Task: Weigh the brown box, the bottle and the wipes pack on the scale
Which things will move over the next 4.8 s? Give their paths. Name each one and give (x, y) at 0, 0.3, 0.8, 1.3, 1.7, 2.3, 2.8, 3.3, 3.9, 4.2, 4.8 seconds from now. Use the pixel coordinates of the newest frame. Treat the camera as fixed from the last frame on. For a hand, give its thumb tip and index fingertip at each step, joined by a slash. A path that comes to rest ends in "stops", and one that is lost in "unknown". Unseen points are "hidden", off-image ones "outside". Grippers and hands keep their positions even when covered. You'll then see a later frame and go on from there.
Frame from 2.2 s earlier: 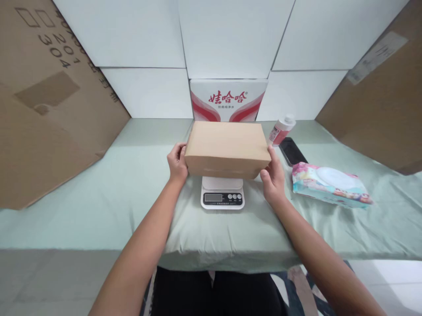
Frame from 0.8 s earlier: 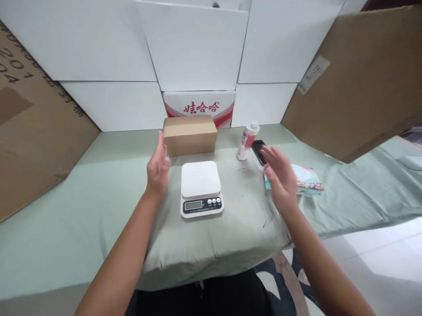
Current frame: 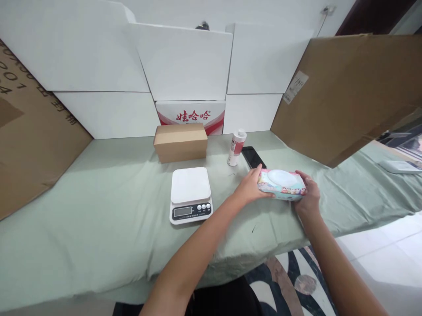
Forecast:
colorful wet wipes pack: (282, 183) (243, 174) (192, 173) (192, 175) (191, 175) (191, 174) (191, 174) (191, 174) (264, 185) (274, 186) (273, 186)
left hand: (281, 200)/(262, 163) (238, 195)/(224, 152) (187, 189)/(175, 159) (160, 189)/(153, 151) (173, 194)/(167, 158) (179, 192)/(170, 159) (179, 193)/(170, 159) (179, 190)/(169, 160) (259, 204)/(245, 164) (267, 203)/(251, 166) (146, 162)/(128, 156)
right hand: (306, 177)/(297, 172) (272, 166)/(263, 157) (211, 163)/(211, 155) (220, 159)/(216, 152) (204, 185)/(205, 158) (204, 187)/(204, 159) (203, 187)/(204, 158) (200, 186)/(205, 157) (280, 186)/(277, 166) (289, 180)/(285, 171) (233, 146)/(248, 138)

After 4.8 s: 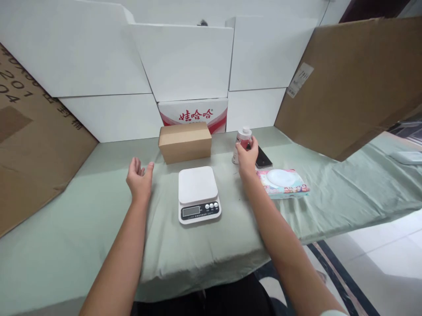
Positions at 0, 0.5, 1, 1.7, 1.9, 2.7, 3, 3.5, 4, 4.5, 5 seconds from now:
white bottle with red label: (242, 144) (242, 144) (242, 144) (192, 164) (193, 164) (193, 164) (193, 164) (192, 164) (234, 141) (239, 147) (238, 147)
left hand: (152, 165)/(134, 159) (155, 163)/(138, 158) (156, 166)/(141, 160) stops
right hand: (238, 145)/(252, 136) (234, 152)/(243, 145) (234, 150)/(243, 144) (189, 179)/(190, 168) (190, 179)/(191, 167) (214, 154)/(215, 154) (206, 159)/(207, 158) (189, 174)/(193, 163) (228, 146)/(236, 139) (235, 149)/(243, 144) (239, 148)/(250, 140)

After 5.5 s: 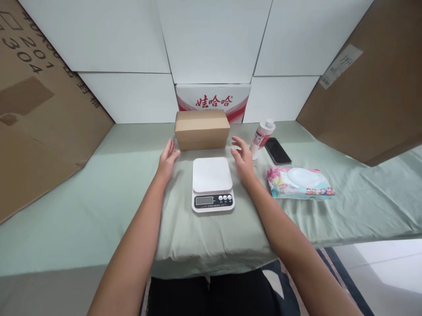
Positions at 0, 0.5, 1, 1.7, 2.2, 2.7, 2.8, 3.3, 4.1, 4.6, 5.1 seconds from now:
small brown cardboard box: (202, 130) (202, 130) (202, 129) (202, 130) (205, 134) (203, 132) (205, 136) (208, 143) (210, 155) (211, 158) (212, 159)
left hand: (180, 150)/(172, 137) (183, 150)/(177, 138) (184, 150)/(179, 137) (185, 150)/(179, 138) (182, 149)/(178, 138) (175, 153)/(171, 140) (175, 156)/(171, 143) (173, 176)/(169, 162) (171, 187)/(168, 175) (171, 187)/(169, 179) (133, 180)/(132, 172)
right hand: (231, 149)/(231, 138) (228, 134)/(228, 130) (229, 136)/(226, 132) (230, 137)/(227, 132) (228, 140)/(229, 127) (233, 147)/(238, 127) (236, 152)/(242, 131) (242, 166)/(248, 142) (247, 178)/(251, 156) (247, 179)/(249, 159) (265, 171)/(261, 161)

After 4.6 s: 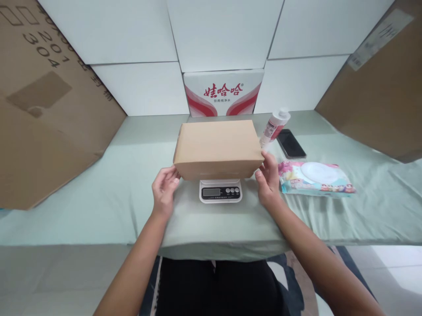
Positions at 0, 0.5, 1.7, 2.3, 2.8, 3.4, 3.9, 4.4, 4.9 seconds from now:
small brown cardboard box: (218, 150) (219, 151) (211, 120) stops
white bottle with red label: (274, 129) (274, 129) (274, 129) (274, 123) (258, 121) (220, 146) (221, 147) (220, 146) (268, 130)
left hand: (180, 178)/(177, 170) (144, 170)/(143, 162) (183, 128)/(188, 124) (174, 129)/(178, 124) (170, 130)/(174, 125) stops
right hand: (256, 172)/(258, 152) (275, 165)/(272, 154) (236, 127)/(238, 114) (258, 126)/(283, 108) (239, 137)/(249, 129) (210, 164)/(215, 150) (243, 147)/(249, 129) (217, 164)/(222, 147) (258, 139)/(270, 130)

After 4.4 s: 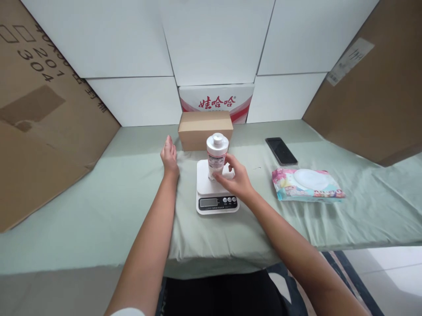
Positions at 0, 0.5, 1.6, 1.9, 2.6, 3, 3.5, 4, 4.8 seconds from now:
colorful wet wipes pack: (308, 184) (308, 184) (308, 184) (310, 185) (213, 164) (213, 166) stops
white bottle with red label: (216, 156) (261, 139) stops
left hand: (165, 139)/(169, 135) (165, 140)/(169, 134) (261, 182)/(249, 152) (306, 205)/(282, 161) (208, 181)/(193, 143) (207, 184)/(196, 150) (183, 182)/(175, 142) (202, 185)/(191, 148) (205, 186)/(191, 149)
right hand: (214, 174)/(217, 156) (252, 148)/(263, 139) (344, 196)/(360, 182) (335, 181)/(327, 172) (233, 160)/(237, 144) (231, 161)/(234, 146) (249, 156)/(244, 146) (225, 175)/(231, 147) (223, 182)/(232, 144)

